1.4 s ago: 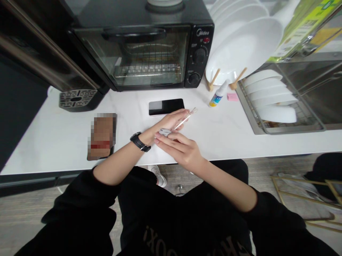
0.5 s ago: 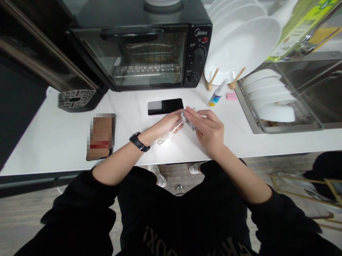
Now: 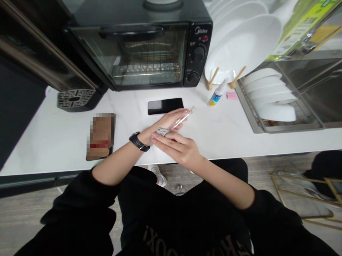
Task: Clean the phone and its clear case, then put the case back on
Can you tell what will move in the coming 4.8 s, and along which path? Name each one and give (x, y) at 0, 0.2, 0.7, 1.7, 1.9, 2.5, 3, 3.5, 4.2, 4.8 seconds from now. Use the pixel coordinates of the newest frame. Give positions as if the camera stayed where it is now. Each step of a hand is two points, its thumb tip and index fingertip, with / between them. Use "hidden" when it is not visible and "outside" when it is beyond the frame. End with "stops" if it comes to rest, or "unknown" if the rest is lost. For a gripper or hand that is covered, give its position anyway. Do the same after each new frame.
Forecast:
clear phone case: (177, 124) (177, 124) (176, 126) (175, 125) (175, 125) (174, 124) (195, 116) (197, 111) (188, 116) (188, 116)
small gray cleaning cloth: (162, 132) (170, 128) (186, 118) (179, 119) (188, 115) (163, 130) (208, 111) (209, 113) (193, 126) (197, 124)
right hand: (163, 147)/(149, 142) (175, 138)/(165, 130) (191, 124)/(181, 114) (187, 125)/(178, 114) (197, 116)/(186, 105) (164, 144)/(153, 140) (203, 105)/(200, 97) (216, 111)/(215, 98) (196, 127)/(187, 119) (204, 122)/(194, 112)

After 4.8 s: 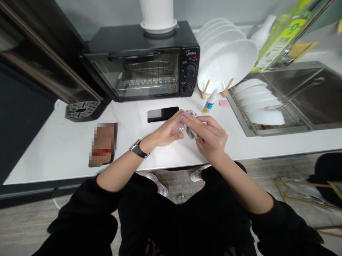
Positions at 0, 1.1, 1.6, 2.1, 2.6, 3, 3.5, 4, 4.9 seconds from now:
small gray cleaning cloth: (190, 128) (188, 130) (189, 129) (193, 124) (186, 131) (194, 123) (184, 133) (193, 123) (186, 130)
left hand: (181, 142)/(196, 114) (183, 139)/(197, 116) (182, 140)/(196, 114) (182, 142)/(197, 118) (182, 141)/(196, 114) (183, 142)/(195, 122) (185, 139)/(195, 115) (181, 141)/(196, 117) (182, 142)/(194, 114)
right hand: (197, 127)/(185, 118) (195, 129)/(182, 121) (194, 127)/(184, 119) (203, 124)/(190, 114) (190, 133)/(180, 125) (205, 121)/(192, 112) (187, 136)/(177, 128) (204, 122)/(190, 113) (190, 131)/(180, 123)

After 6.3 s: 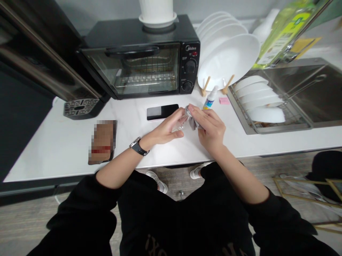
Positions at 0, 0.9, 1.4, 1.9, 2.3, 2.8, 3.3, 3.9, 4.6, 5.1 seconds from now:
clear phone case: (182, 121) (182, 119) (182, 120) (181, 119) (182, 120) (182, 119) (175, 132) (176, 130) stops
small gray cleaning cloth: (192, 119) (183, 127) (189, 122) (182, 127) (191, 120) (181, 128) (197, 119) (182, 114) (176, 139) (186, 116)
left hand: (181, 139)/(195, 114) (185, 139)/(193, 111) (180, 138)/(195, 110) (186, 137)/(194, 112) (180, 138)/(195, 114) (186, 136)/(195, 114) (186, 117)/(189, 112) (173, 105)/(188, 108) (168, 102)/(184, 104) (172, 104)/(187, 106)
right hand: (203, 118)/(190, 108) (185, 132)/(177, 122) (197, 120)/(185, 108) (186, 132)/(176, 122) (200, 119)/(187, 107) (186, 132)/(175, 120) (204, 118)/(191, 109) (186, 118)/(175, 109) (183, 148)/(172, 142) (194, 122)/(182, 113)

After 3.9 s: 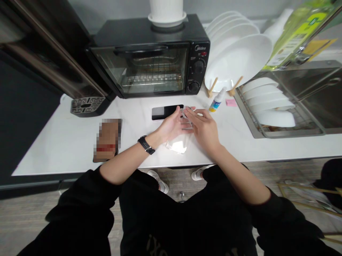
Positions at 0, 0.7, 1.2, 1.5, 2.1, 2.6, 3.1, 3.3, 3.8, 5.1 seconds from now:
small gray cleaning cloth: (187, 115) (180, 140) (191, 117) (187, 116) (171, 138) (191, 134) (191, 116) (187, 117) (171, 151) (173, 143)
left hand: (178, 105)/(194, 109) (174, 103)/(189, 105) (178, 105)/(193, 107) (178, 105)/(192, 105) (175, 103)/(188, 103) (178, 104)/(191, 105) stops
right hand: (191, 120)/(180, 110) (187, 150)/(176, 143) (199, 123)/(187, 114) (193, 121)/(181, 109) (175, 149)/(163, 142) (198, 145)/(183, 135) (198, 119)/(184, 110) (192, 118)/(179, 112) (175, 156)/(166, 156) (176, 142)/(166, 142)

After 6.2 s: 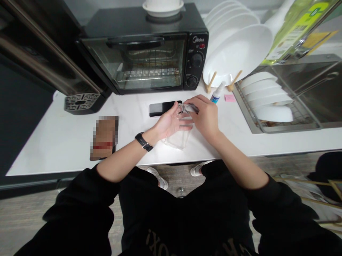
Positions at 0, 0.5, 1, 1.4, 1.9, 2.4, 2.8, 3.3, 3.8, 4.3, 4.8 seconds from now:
small gray cleaning cloth: (190, 109) (172, 141) (191, 136) (195, 116) (175, 123) (185, 144) (194, 114) (179, 120) (178, 138) (194, 112) (177, 127)
right hand: (192, 110)/(182, 106) (173, 139)/(165, 139) (192, 134)/(183, 134) (196, 114)/(187, 112) (177, 122)/(167, 118) (187, 140)/(177, 140) (197, 113)/(186, 110) (181, 119)/(171, 116) (182, 146)/(173, 147) (195, 111)/(185, 108) (179, 125)/(169, 122)

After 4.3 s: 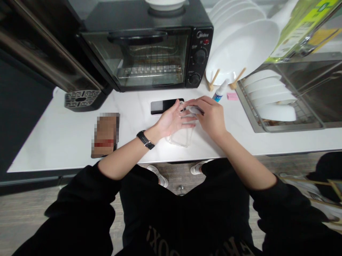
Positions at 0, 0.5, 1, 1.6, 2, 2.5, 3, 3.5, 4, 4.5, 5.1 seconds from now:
clear phone case: (181, 126) (179, 124) (180, 123) (179, 125) (180, 124) (180, 125) (179, 127) (181, 123) (181, 125) (178, 124) (173, 102)
small gray cleaning cloth: (196, 110) (179, 125) (186, 137) (186, 109) (174, 140) (197, 126) (180, 113) (181, 140) (196, 114) (178, 125) (216, 125)
left hand: (179, 99)/(194, 101) (178, 97)/(193, 97) (176, 96)/(192, 96) (178, 99)/(187, 105) (178, 97)/(193, 98) (180, 98)/(195, 100) (178, 101)/(193, 101) (177, 99)/(193, 98) (179, 100)/(195, 101) (179, 100)/(194, 100) (179, 86)/(194, 80)
right hand: (197, 109)/(187, 106) (181, 123)/(170, 120) (194, 139)/(181, 135) (190, 111)/(179, 105) (174, 137)/(168, 135) (196, 125)/(189, 122) (183, 113)/(174, 110) (186, 143)/(176, 143) (197, 114)/(189, 111) (177, 124)/(171, 121) (208, 124)/(208, 124)

